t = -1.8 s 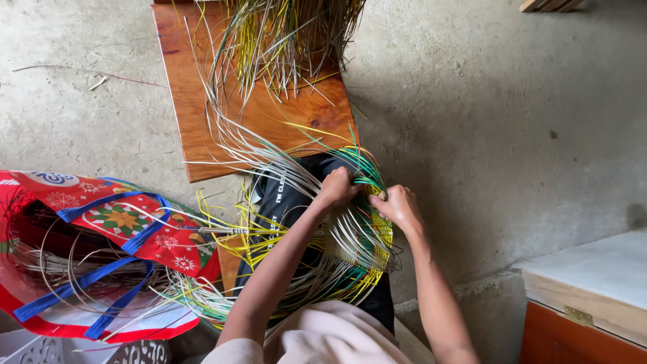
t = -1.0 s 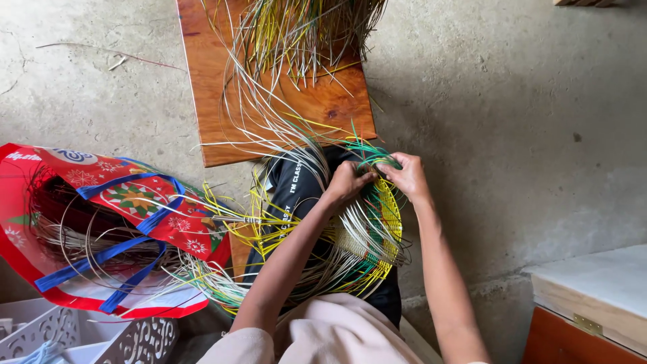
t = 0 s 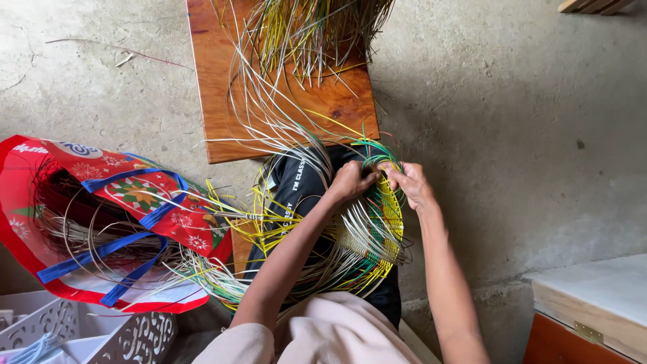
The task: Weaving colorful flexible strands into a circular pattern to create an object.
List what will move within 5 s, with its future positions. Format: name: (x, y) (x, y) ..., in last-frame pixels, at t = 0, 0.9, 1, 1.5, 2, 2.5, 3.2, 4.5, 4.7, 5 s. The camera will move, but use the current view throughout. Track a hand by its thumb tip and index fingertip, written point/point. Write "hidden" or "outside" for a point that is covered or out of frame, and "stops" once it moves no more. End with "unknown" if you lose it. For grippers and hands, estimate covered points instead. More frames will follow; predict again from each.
partly woven piece of yellow, green and white strands: (368, 229) (374, 234) (378, 236) (395, 254) (402, 244) (373, 226) (375, 219) (373, 230) (393, 235) (465, 218)
left hand: (377, 177)/(372, 180) (365, 171)/(364, 172) (365, 172)/(364, 171) (430, 173)/(435, 139) (401, 89)/(404, 92) (296, 25)/(299, 33) (280, 153)/(263, 135) (313, 259)/(291, 222) (332, 334)/(328, 342) unknown
right hand: (385, 169)/(384, 174) (491, 212)/(493, 172) (509, 219)/(517, 175) (519, 251)/(523, 206) (484, 257)/(483, 234) (458, 244)/(447, 267) (436, 212)/(443, 204) (400, 223)/(406, 211) (429, 227)/(434, 216) (499, 241)/(491, 233)

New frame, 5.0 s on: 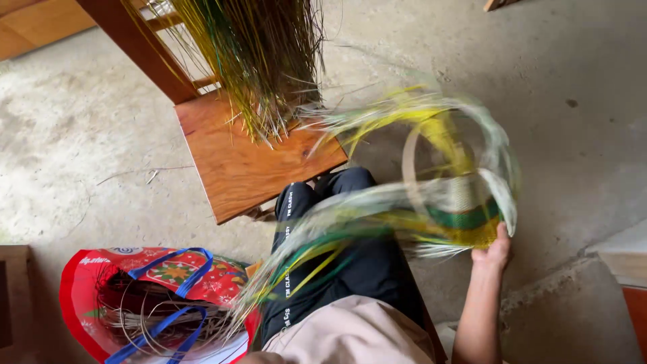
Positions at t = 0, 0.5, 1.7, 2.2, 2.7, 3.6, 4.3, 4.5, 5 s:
partly woven piece of yellow, green and white strands: (463, 207) (457, 209) (394, 228) (376, 248) (382, 251) (369, 242) (364, 249) stops
right hand: (498, 217)/(491, 213) (480, 215)/(473, 221) (418, 234)/(422, 241) (407, 240)/(408, 234) (416, 249)/(418, 238) (393, 201)/(386, 191) (389, 203)/(383, 191) (391, 205)/(383, 190) (390, 205)/(384, 195)

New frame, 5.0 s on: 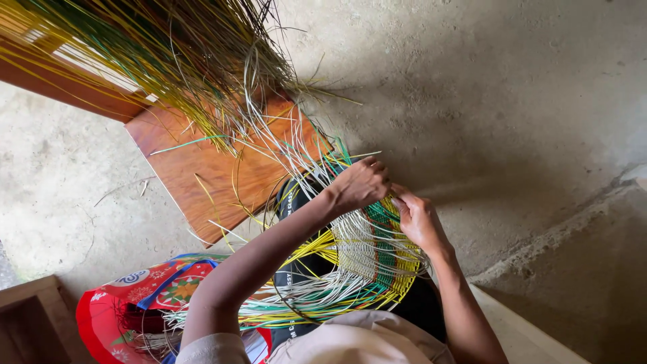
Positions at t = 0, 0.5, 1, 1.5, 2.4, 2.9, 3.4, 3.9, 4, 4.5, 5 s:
partly woven piece of yellow, green and white strands: (374, 253) (374, 252) (374, 250) (372, 251) (384, 236) (370, 252) (369, 256) (364, 284) (372, 258) (367, 246) (363, 256)
left hand: (382, 185)/(374, 186) (362, 179)/(360, 185) (368, 192)/(368, 189) (368, 207)/(375, 190) (372, 202)/(366, 192) (370, 191)/(353, 184) (371, 190)/(366, 189) (360, 182)/(360, 178) (361, 187)/(359, 184) (351, 174)/(351, 169) (370, 180)/(346, 184)
right hand: (396, 200)/(388, 189) (395, 192)/(385, 191) (428, 155)/(423, 158) (417, 172)/(414, 179) (320, 270)/(320, 272) (383, 193)/(388, 207) (430, 132)/(419, 137) (281, 270)/(262, 243) (303, 216)/(294, 197) (363, 177)/(361, 183) (345, 146)/(343, 145)

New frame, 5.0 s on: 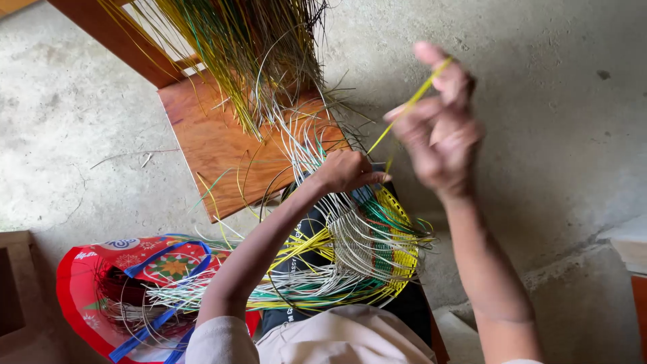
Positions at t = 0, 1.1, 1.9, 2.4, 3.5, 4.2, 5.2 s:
left hand: (384, 180)/(359, 182) (377, 179)/(379, 172) (320, 237)/(320, 239) (286, 261)/(285, 269) (279, 269)/(279, 263) (290, 264)/(293, 259) (294, 269)/(284, 254)
right hand: (391, 125)/(387, 125) (413, 83)/(404, 83) (386, 178)/(380, 174) (392, 183)/(387, 176) (414, 191)/(408, 181) (301, 268)/(293, 267) (305, 255)/(310, 261)

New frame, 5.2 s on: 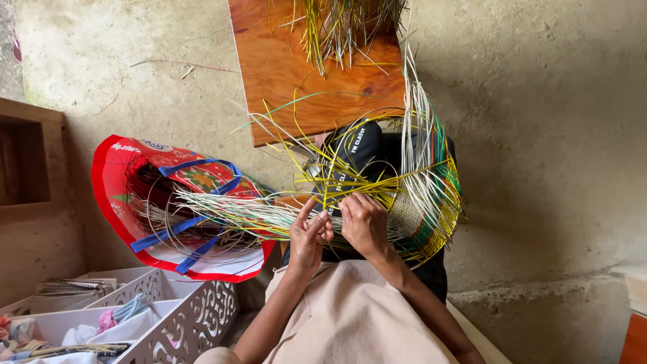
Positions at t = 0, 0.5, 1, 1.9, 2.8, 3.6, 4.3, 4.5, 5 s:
partly woven piece of yellow, green and white strands: (421, 212) (417, 209) (413, 208) (409, 207) (417, 198) (413, 192) (415, 187) (410, 191) (408, 192)
left hand: (324, 215)/(314, 200) (323, 225)/(303, 198) (315, 207)/(322, 209) (326, 214)/(312, 197) (332, 206)/(338, 210) (328, 209)/(335, 199) (331, 207)/(334, 198) stops
right hand: (342, 203)/(345, 210) (303, 233)/(308, 239) (325, 216)/(324, 218) (318, 237)/(326, 244) (333, 211)/(332, 212) (366, 230)/(363, 237) (343, 209)/(345, 209) (332, 212)/(339, 221) (330, 210)/(338, 220)

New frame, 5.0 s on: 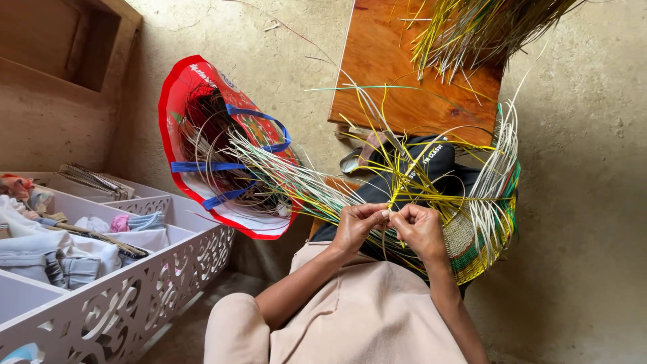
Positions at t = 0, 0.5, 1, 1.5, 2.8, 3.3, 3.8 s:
partly woven piece of yellow, green and white strands: (473, 233) (470, 234) (470, 231) (477, 238) (473, 255) (478, 249) (485, 248)
left hand: (387, 213)/(387, 204) (387, 213)/(386, 205) (390, 215)/(391, 207) (387, 218)/(386, 218) (384, 222)/(384, 222) (377, 223)/(376, 230) (425, 196)/(417, 201)
right hand: (390, 216)/(393, 228) (391, 215)/(391, 227) (390, 208)/(386, 199) (367, 185)/(368, 194) (381, 196)/(382, 205) (372, 185)/(372, 202) (430, 215)/(426, 213)

